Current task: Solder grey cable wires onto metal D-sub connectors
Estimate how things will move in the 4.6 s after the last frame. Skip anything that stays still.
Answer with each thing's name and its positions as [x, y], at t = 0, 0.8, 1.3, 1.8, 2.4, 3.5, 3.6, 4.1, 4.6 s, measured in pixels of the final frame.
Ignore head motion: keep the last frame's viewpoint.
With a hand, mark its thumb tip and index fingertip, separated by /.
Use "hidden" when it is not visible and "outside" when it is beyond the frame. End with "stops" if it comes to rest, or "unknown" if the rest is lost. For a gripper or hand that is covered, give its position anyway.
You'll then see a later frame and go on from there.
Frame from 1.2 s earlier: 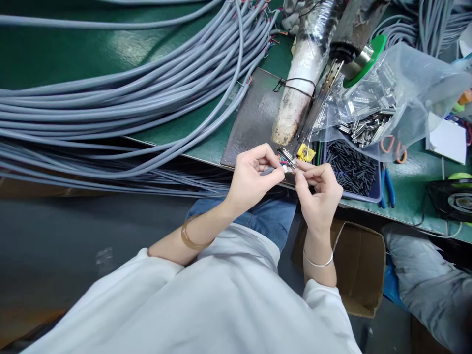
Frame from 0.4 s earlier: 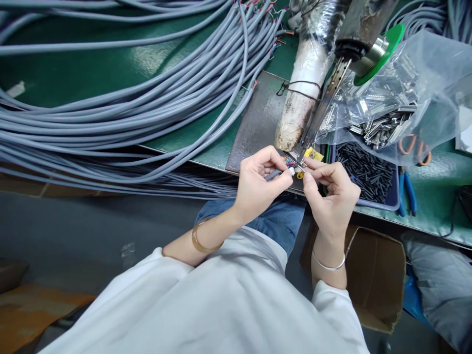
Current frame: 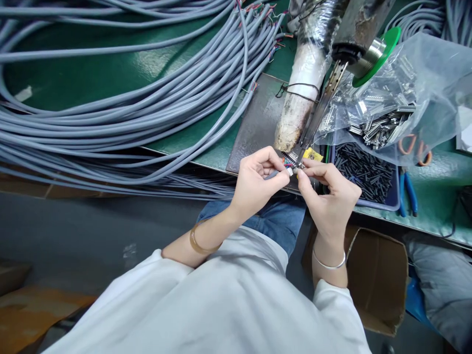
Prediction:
grey cable: [170, 195] [170, 195] [167, 198] [159, 205] [137, 215] hidden hidden hidden hidden
metal D-sub connector: [293, 161] [292, 163] [293, 174] [268, 206] hidden hidden hidden hidden hidden
grey cable: hidden hidden hidden hidden [115, 146] [133, 230] stops
thin solder wire: [317, 138] [318, 137] [317, 142] [369, 196] [325, 162] [326, 167] [323, 164] [324, 159] [321, 159]
left hand: [292, 173]/[282, 175] [292, 176]/[279, 176] [291, 191]/[282, 191] [263, 220]/[268, 219] [214, 121]/[218, 111] [283, 203]/[284, 196] [284, 204]/[285, 198] [290, 202]/[287, 204] [291, 204]/[288, 207]
right hand: [301, 174]/[300, 176] [300, 178]/[301, 181] [302, 187]/[303, 191] [315, 194]/[330, 188] [331, 209]/[342, 214] [307, 199]/[301, 197] [299, 197]/[296, 193] [297, 198]/[293, 200] [297, 196]/[294, 196]

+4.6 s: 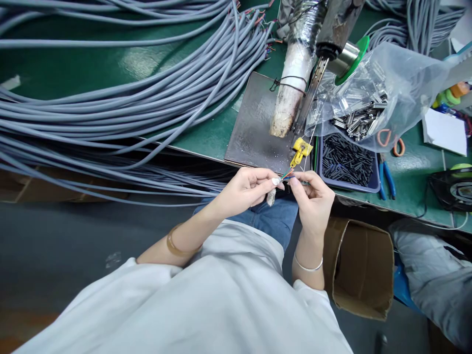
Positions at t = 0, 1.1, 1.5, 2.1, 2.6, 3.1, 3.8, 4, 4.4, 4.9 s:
grey cable: [140, 204] [139, 203] [132, 204] [142, 187] [149, 183] [123, 194] [133, 212] [129, 214] [126, 211] [140, 203]
metal D-sub connector: hidden hidden hidden hidden hidden [358, 130] [298, 181] [291, 179] [289, 178] [300, 163]
thin solder wire: [311, 144] [309, 146] [308, 149] [347, 166] hidden hidden [322, 144] [321, 145] [317, 146] [321, 140]
left hand: [286, 182]/[283, 190] [289, 180]/[283, 188] [284, 182]/[278, 182] [300, 218]/[309, 221] [299, 239]/[303, 245] [261, 178]/[256, 179] [286, 178]/[278, 173] [289, 182]/[282, 172] [288, 180]/[280, 173] [282, 168]/[274, 168]
right hand: [291, 178]/[288, 179] [288, 183]/[285, 183] [283, 187]/[279, 185] [333, 206]/[336, 210] [369, 130]/[365, 129] [362, 137]/[360, 137] [305, 190]/[309, 197] [295, 188]/[296, 194] [295, 183]/[299, 188] [307, 179]/[306, 180]

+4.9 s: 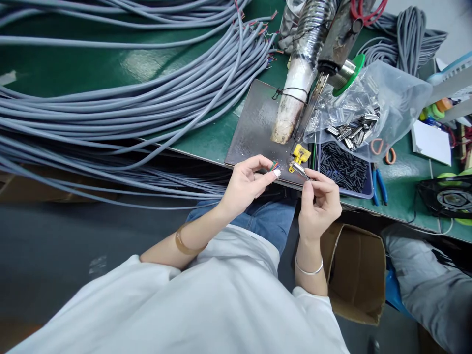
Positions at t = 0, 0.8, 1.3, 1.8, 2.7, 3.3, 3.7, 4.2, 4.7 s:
grey cable: [140, 206] [158, 192] [162, 189] [162, 190] [159, 189] [156, 191] [150, 195] [146, 195] [162, 195]
metal D-sub connector: [299, 169] [292, 161] [293, 158] [293, 161] [290, 160] [290, 163] [292, 166] [282, 178] [290, 166]
thin solder wire: [319, 148] [312, 136] [311, 135] [312, 136] [311, 134] [312, 135] [313, 139] [313, 155] [311, 141]
left hand: [282, 173]/[274, 173] [292, 161]/[279, 165] [292, 160]/[279, 163] [291, 163]/[281, 166] [287, 165]/[280, 167] [285, 168]/[279, 169] [285, 175]/[281, 166] [268, 180]/[265, 179] [288, 172]/[276, 171]
right hand: [306, 185]/[305, 186] [296, 174]/[297, 181] [295, 171]/[296, 177] [294, 174]/[296, 179] [292, 171]/[293, 176] [292, 173]/[291, 177] [292, 176]/[293, 179] [283, 189]/[284, 192] [292, 178]/[295, 183]

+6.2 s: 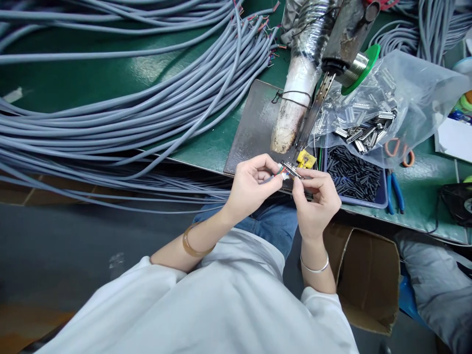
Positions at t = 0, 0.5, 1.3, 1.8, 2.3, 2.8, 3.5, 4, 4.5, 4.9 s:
grey cable: [147, 211] [153, 208] [152, 210] [150, 211] [145, 214] [152, 209] [148, 208] [131, 218] [126, 222] [126, 222]
metal D-sub connector: [291, 170] [294, 166] [292, 168] [289, 189] [288, 173] [290, 166] [292, 172] [288, 188] [288, 193] [284, 191]
thin solder wire: [315, 143] [314, 139] [314, 139] [318, 147] [317, 156] [313, 144] [317, 151] [318, 165] [318, 163] [315, 158]
left hand: [288, 178]/[277, 178] [288, 173]/[279, 175] [289, 176]/[279, 176] [291, 190]/[281, 186] [286, 180]/[273, 179] [288, 173]/[278, 175] [286, 181]/[281, 175] [278, 201]/[289, 192] [282, 196]/[287, 185] [284, 202]/[285, 182]
right hand: [296, 180]/[297, 186] [294, 176]/[294, 182] [292, 179]/[295, 185] [291, 188]/[289, 190] [308, 192]/[312, 188] [293, 180]/[293, 181] [294, 185]/[295, 189] [297, 197]/[293, 183] [296, 197]/[292, 188] [285, 195]/[286, 194]

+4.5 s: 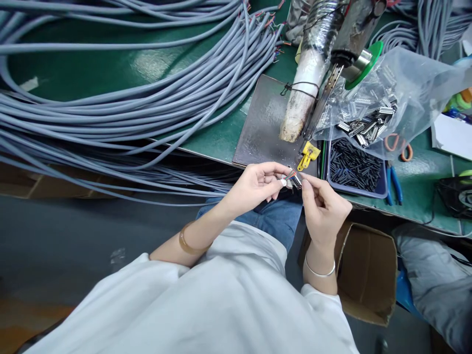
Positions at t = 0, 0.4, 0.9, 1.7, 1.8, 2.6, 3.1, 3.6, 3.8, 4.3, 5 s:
metal D-sub connector: [295, 181] [291, 179] [292, 177] [295, 200] [296, 199] [298, 181] [289, 185] [289, 181] [289, 186] [289, 187] [284, 184]
thin solder wire: [324, 152] [321, 147] [321, 147] [318, 145] [318, 145] [325, 164] [319, 154] [322, 157] [321, 156] [321, 158] [325, 163]
left hand: [290, 183]/[294, 174] [292, 188]/[292, 171] [290, 187]/[291, 169] [292, 187]/[298, 171] [293, 187]/[297, 169] [287, 188]/[290, 189] [294, 188]/[284, 187] [292, 185]/[281, 182] [294, 195]/[283, 188] [284, 195]/[284, 189] [291, 188]/[281, 186]
right hand: [303, 185]/[299, 176] [292, 183]/[292, 183] [294, 180]/[293, 182] [290, 183]/[287, 182] [292, 182]/[288, 181] [280, 200]/[283, 194] [292, 188]/[291, 195] [301, 190]/[298, 177] [295, 189]/[290, 180] [293, 194]/[289, 180] [289, 193]/[287, 186]

